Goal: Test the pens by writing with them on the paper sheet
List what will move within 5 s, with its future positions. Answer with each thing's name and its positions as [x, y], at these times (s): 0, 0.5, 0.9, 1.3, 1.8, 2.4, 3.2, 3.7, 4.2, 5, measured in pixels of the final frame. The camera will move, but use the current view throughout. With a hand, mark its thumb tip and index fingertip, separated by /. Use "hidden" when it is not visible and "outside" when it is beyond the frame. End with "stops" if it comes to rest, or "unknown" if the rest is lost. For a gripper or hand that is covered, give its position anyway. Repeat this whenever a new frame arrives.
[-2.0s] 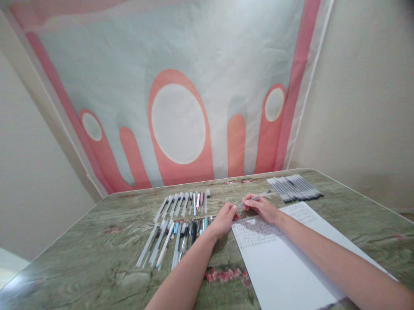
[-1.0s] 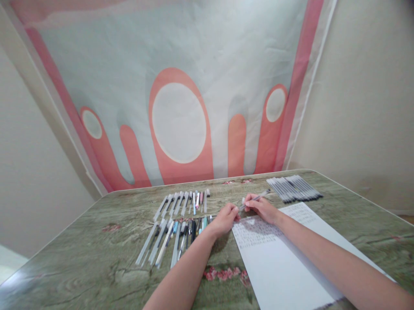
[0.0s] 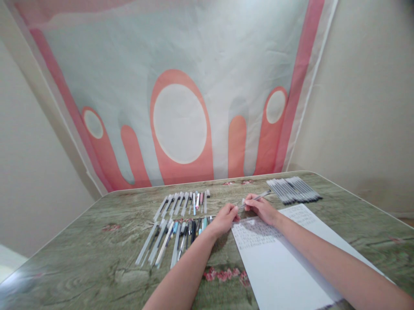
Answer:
clear gel pen: [256, 199] [250, 207] [244, 213] [246, 218] [245, 223] [244, 221] [262, 193] [268, 188] [269, 199] [269, 199]
white paper sheet with writing: [298, 258] [298, 258] [298, 258] [298, 258] [298, 258] [298, 258] [297, 256] [300, 262] [304, 271] [295, 266]
left hand: [238, 208]/[238, 214] [237, 207]/[238, 211] [234, 205]/[233, 202] [228, 201]/[226, 197] [230, 201]/[228, 198] [233, 202]/[230, 198] [276, 271]/[271, 237] [285, 300]/[279, 252] outside/[286, 261] [220, 247]/[213, 234]
right hand: [247, 201]/[247, 203] [244, 208]/[242, 197] [239, 213]/[234, 202] [240, 217]/[232, 209] [239, 217]/[234, 215] [238, 215]/[235, 215] [263, 194]/[267, 194] [272, 192]/[275, 191] [244, 191]/[242, 189] [213, 226]/[208, 223]

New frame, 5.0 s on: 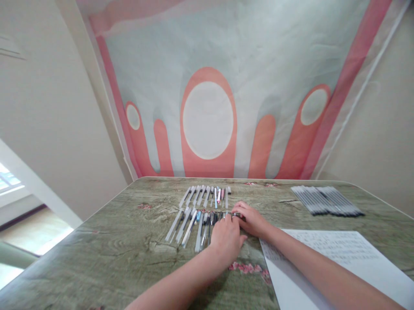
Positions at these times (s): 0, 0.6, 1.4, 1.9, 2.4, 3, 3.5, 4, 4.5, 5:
blue and white pen: [235, 230] [237, 227] [228, 211] [223, 208] [224, 210] [224, 210] [229, 212] [229, 212] [228, 212] [226, 210]
gray and white pen grip section: [237, 214] [243, 215] [246, 218] hidden hidden [249, 211] [258, 197] [252, 201] [255, 201] [249, 210]
thin pen refill: [235, 226] [235, 226] [235, 226] [235, 226] [233, 220] [238, 214] [243, 194] [239, 195] [241, 199] [236, 214]
left hand: [245, 238]/[238, 226] [249, 242]/[242, 231] [231, 207]/[230, 201] [226, 204]/[224, 198] [226, 206]/[224, 200] [226, 206]/[223, 200] [233, 213]/[234, 207] [233, 213]/[233, 206] [232, 212]/[233, 206] [230, 210]/[229, 204]
right hand: [237, 219]/[232, 215] [244, 219]/[239, 217] [244, 209]/[242, 212] [245, 213]/[244, 217] [237, 223]/[242, 223] [241, 214]/[245, 221] [246, 194]/[243, 193] [241, 200]/[239, 198] [244, 200]/[241, 204] [240, 210]/[243, 213]

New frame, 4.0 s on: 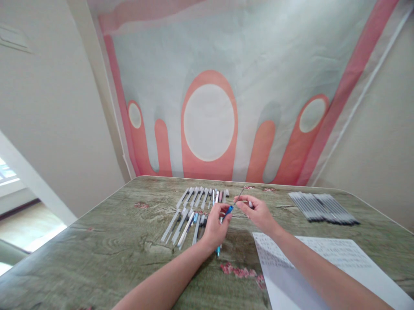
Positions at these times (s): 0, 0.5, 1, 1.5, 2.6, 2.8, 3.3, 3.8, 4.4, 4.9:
gray and white pen grip section: [250, 204] [253, 205] [247, 213] [246, 212] [259, 198] [259, 199] [260, 197] [256, 200] [258, 195] [253, 197]
thin pen refill: [239, 196] [241, 201] [234, 216] [233, 215] [242, 201] [241, 201] [242, 205] [239, 207] [237, 208] hidden
right hand: [240, 203]/[237, 201] [242, 203]/[238, 207] [238, 213]/[240, 216] [240, 212]/[242, 215] [249, 194]/[246, 196] [247, 196]/[245, 197] [250, 198]/[251, 200] [244, 201]/[247, 205] [263, 184]/[255, 186] [262, 186]/[250, 190]

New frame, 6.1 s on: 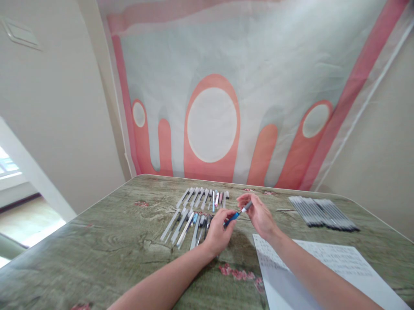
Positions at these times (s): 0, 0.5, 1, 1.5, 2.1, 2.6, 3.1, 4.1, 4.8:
gray and white pen grip section: [247, 207] [243, 209] [238, 212] stops
left hand: [235, 222]/[238, 215] [233, 222]/[237, 216] [233, 219]/[234, 215] [232, 219]/[234, 214] [232, 219]/[235, 215] [230, 218]/[233, 213] [228, 217]/[232, 213] [230, 219]/[231, 213] [229, 220]/[228, 214]
right hand: [254, 196]/[244, 199] [249, 200]/[239, 204] [244, 204]/[235, 208] [241, 207]/[234, 212] [238, 211]/[239, 219] [239, 210]/[236, 209] [238, 211]/[235, 209] [237, 212]/[234, 214] [238, 211]/[233, 209]

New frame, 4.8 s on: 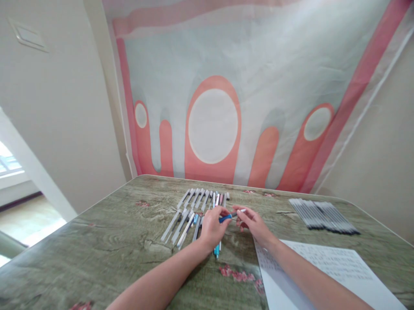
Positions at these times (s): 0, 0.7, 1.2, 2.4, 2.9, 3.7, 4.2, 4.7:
white paper sheet with writing: [328, 280] [328, 280] [328, 280] [328, 280] [340, 299] [311, 270] stops
blue and white pen: [226, 218] [227, 218] [239, 211] [244, 209] [256, 206] [322, 240] [322, 244] [322, 244]
gray and white pen grip section: [237, 214] [237, 214] [250, 207] [248, 202] [257, 192] hidden hidden hidden
left hand: [229, 221]/[229, 215] [230, 221]/[229, 217] [238, 226]/[235, 210] [237, 217]/[240, 209] [281, 300]/[275, 255] [281, 306]/[276, 265] unknown
right hand: [239, 213]/[233, 210] [240, 212]/[233, 212] [254, 202]/[248, 206] [245, 210]/[242, 200] [251, 204]/[251, 194] [297, 240]/[296, 243] [298, 244]/[299, 248] [299, 244]/[300, 248]

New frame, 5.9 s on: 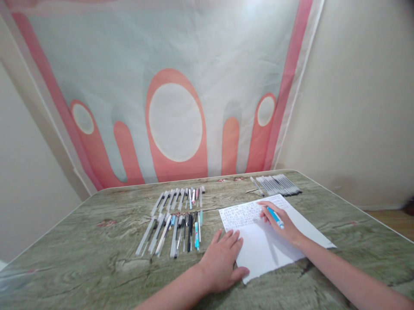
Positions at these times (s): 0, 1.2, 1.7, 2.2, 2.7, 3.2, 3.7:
white paper sheet with writing: [271, 234] [277, 248] [277, 247] [277, 248] [280, 245] [280, 235] [280, 235]
blue and white pen: [275, 217] [247, 182] [249, 184] [250, 186] [256, 191] stops
left hand: [251, 275]/[246, 241] [255, 295]/[250, 253] [246, 276]/[250, 260] [249, 281]/[250, 262] [249, 283]/[251, 271] [207, 211]/[205, 213] [199, 198]/[197, 197]
right hand: [266, 211]/[259, 204] [256, 192]/[247, 181] [253, 189]/[249, 184] [244, 188]/[244, 184] [206, 192]/[204, 191] [200, 198]/[198, 200] [204, 201]/[203, 196]

